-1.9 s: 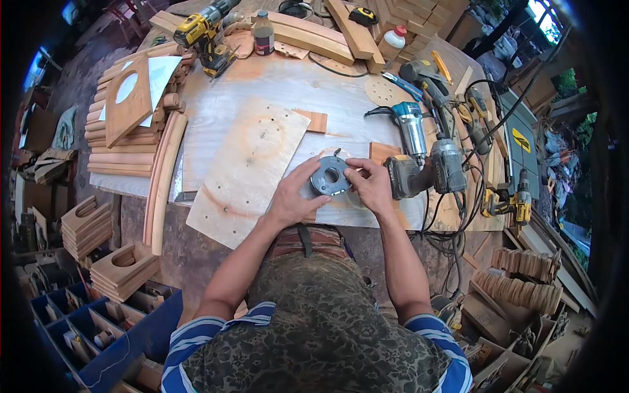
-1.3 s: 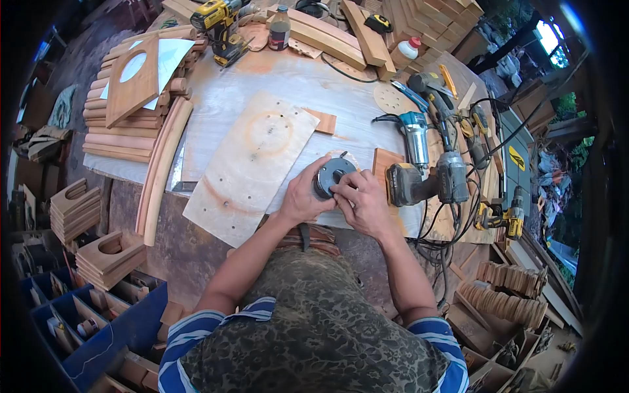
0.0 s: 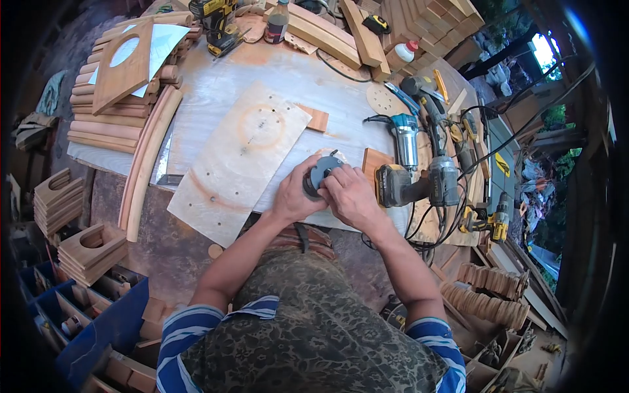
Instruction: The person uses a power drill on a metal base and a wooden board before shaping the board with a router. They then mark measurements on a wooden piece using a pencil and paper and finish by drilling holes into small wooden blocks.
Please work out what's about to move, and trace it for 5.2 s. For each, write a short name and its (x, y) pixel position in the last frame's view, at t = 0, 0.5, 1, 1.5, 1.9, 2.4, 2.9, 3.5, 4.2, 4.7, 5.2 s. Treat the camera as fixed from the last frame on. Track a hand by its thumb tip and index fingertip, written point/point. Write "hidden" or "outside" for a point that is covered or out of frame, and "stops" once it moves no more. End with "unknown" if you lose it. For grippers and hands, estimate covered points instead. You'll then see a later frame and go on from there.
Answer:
grey cordless impact driver: (425, 185) (425, 185) (425, 185) (425, 185) (425, 185) (425, 185) (425, 185) (425, 184) (414, 172) (404, 164) (394, 148)
left hand: (331, 197)/(315, 157) (331, 197)/(316, 156) (335, 197)/(323, 153) stops
right hand: (327, 191)/(328, 187) (344, 164)/(341, 160) (345, 165)/(343, 162) (344, 167)/(346, 162) (346, 169)/(344, 163) (342, 162)/(346, 162) (356, 175)/(363, 173) (412, 179)/(425, 171) (411, 191)/(409, 168) (407, 186)/(401, 164) (409, 167)/(400, 142)

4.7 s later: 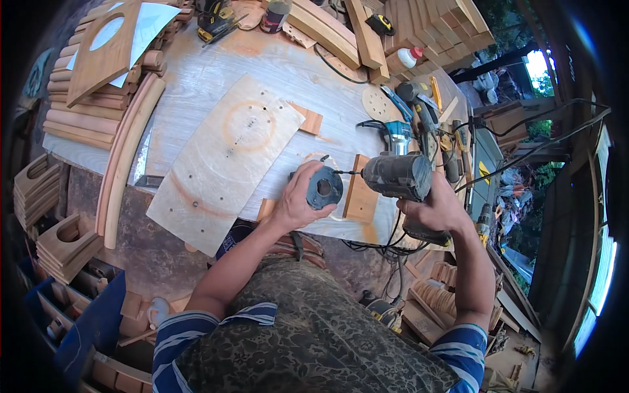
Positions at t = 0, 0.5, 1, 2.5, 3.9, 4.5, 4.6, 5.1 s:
grey cordless impact driver: (405, 185) (397, 167) (399, 165) (399, 170) (387, 211) (389, 218) stops
left hand: (331, 206)/(320, 163) (331, 206)/(321, 163) (332, 206)/(321, 164) (333, 210)/(321, 160) (323, 218)/(317, 166) stops
right hand: (405, 208)/(401, 184) (409, 187)/(402, 160) (408, 185)/(402, 154) (409, 190)/(407, 165) (402, 230)/(399, 203) (402, 238)/(399, 207) (400, 240)/(398, 211) (401, 239)/(398, 214)

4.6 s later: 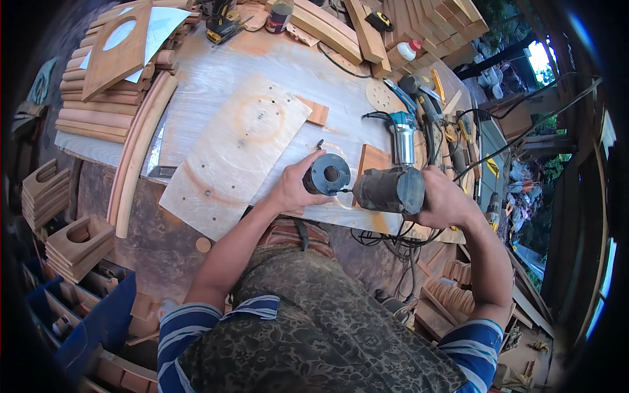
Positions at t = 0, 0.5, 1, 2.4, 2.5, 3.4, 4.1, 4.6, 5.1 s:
metal router base with round black plate: (327, 175) (328, 175) (327, 175) (327, 175) (326, 173) (328, 175) (323, 181) (320, 213) (343, 217)
grey cordless impact driver: (394, 192) (394, 193) (386, 187) (381, 182) (379, 188) (390, 187) (462, 243) (457, 227) (476, 237)
left hand: (331, 200)/(324, 150) (331, 199)/(324, 150) (330, 201)/(324, 150) (329, 200)/(322, 153) (326, 201)/(322, 149) (331, 194)/(323, 149) (332, 158)/(327, 161) (294, 200)/(314, 195) (342, 201)/(347, 205)
right hand: (407, 217)/(404, 189) (409, 216)/(404, 192) (405, 203)/(400, 183) (385, 194)/(377, 173) (389, 195)/(377, 175) (399, 209)/(389, 175) (447, 244)/(455, 228) (447, 225)/(451, 220) (468, 232)/(475, 232)

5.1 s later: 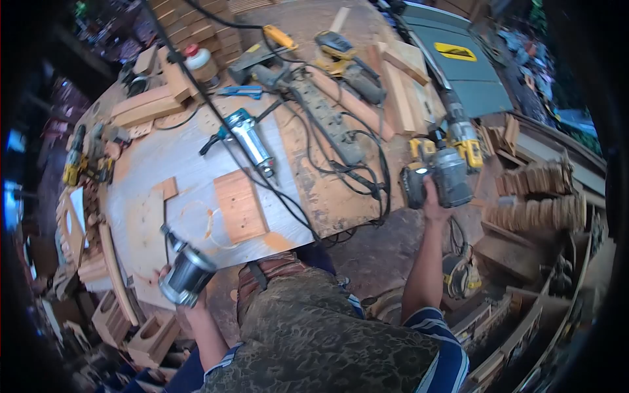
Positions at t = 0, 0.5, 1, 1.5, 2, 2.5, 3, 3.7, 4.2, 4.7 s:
metal router base with round black plate: (188, 274) (210, 265) (203, 230) (207, 230) (199, 225) (201, 225) (201, 225) (201, 225) (191, 234) (181, 235)
grey cordless impact driver: (441, 181) (433, 148) (423, 131) (421, 139) stops
teal and silver corded router motor: (248, 139) (248, 139) (248, 139) (248, 139) (248, 139) (245, 138) (190, 150) (148, 216) (163, 227) (149, 231)
left hand: (164, 270)/(169, 271) (179, 261)/(195, 263) (206, 227)/(201, 222) (226, 246)/(219, 241) (207, 260)/(207, 253) (196, 266)/(189, 257) (161, 274)/(148, 265) (178, 281)/(147, 256) (189, 275)/(156, 245) (174, 255)/(164, 228)
right hand: (427, 179)/(442, 170) (419, 146)/(433, 140) (409, 125)/(429, 123) (377, 206)/(395, 190) (228, 184)/(235, 158) (238, 148)/(249, 137) (185, 181)/(171, 123) (147, 244)/(142, 208) (161, 245)/(156, 219) (149, 254)/(152, 214)

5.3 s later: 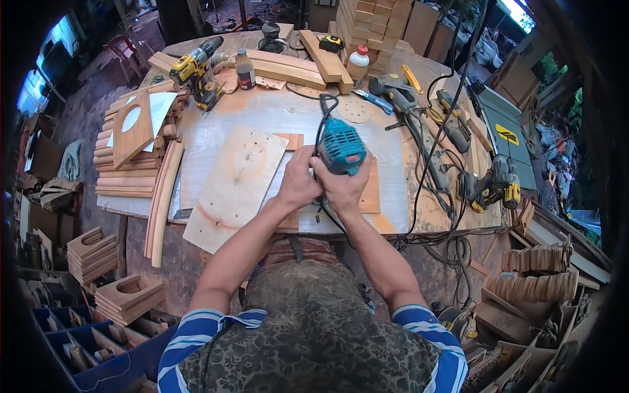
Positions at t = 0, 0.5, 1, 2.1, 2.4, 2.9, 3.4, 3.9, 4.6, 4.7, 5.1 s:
metal router base with round black plate: (320, 189) (316, 187) (309, 188) (316, 192) (319, 191) (322, 188) (321, 190) (321, 190) (324, 189) (324, 188) (339, 190)
teal and silver corded router motor: (341, 149) (349, 152) (337, 157) (327, 166) (328, 166) (339, 164) (339, 164) (341, 161) (340, 160) (340, 161) (319, 174)
left hand: (327, 180)/(320, 152) (311, 157)/(308, 146) (313, 218)/(301, 174) (324, 223)/(296, 174) (319, 219)/(297, 175) (306, 198)/(310, 179) (302, 184)/(303, 165) (335, 178)/(311, 146) (359, 176)/(324, 138) (360, 172)/(322, 139) (323, 173)/(297, 150)
right hand: (314, 163)/(352, 141) (323, 168)/(349, 143) (311, 172)/(342, 152) (307, 174)/(337, 152) (309, 174)/(339, 151) (319, 178)/(341, 155) (328, 189)/(352, 158) (449, 153)/(451, 150) (453, 153)/(452, 141) (459, 169)/(459, 156) (426, 260)/(432, 240)

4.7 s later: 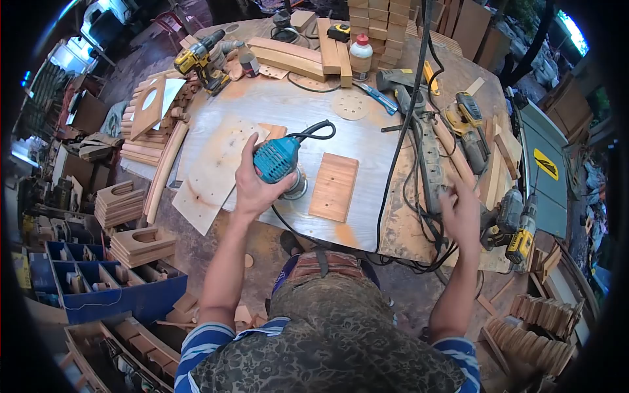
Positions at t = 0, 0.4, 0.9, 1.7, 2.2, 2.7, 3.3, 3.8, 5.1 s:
metal router base with round black plate: (293, 184) (300, 189) (289, 290) outside (388, 392) outside outside outside outside
teal and silver corded router motor: (277, 161) (236, 173) (254, 272) outside outside outside outside outside outside
left hand: (292, 176)/(259, 138) (222, 175)/(220, 149) (228, 300)/(249, 238) outside outside outside outside outside (489, 381)/(482, 376)
right hand: (442, 196)/(448, 179) (345, 292)/(361, 274) (243, 315)/(279, 279) outside outside outside outside outside outside

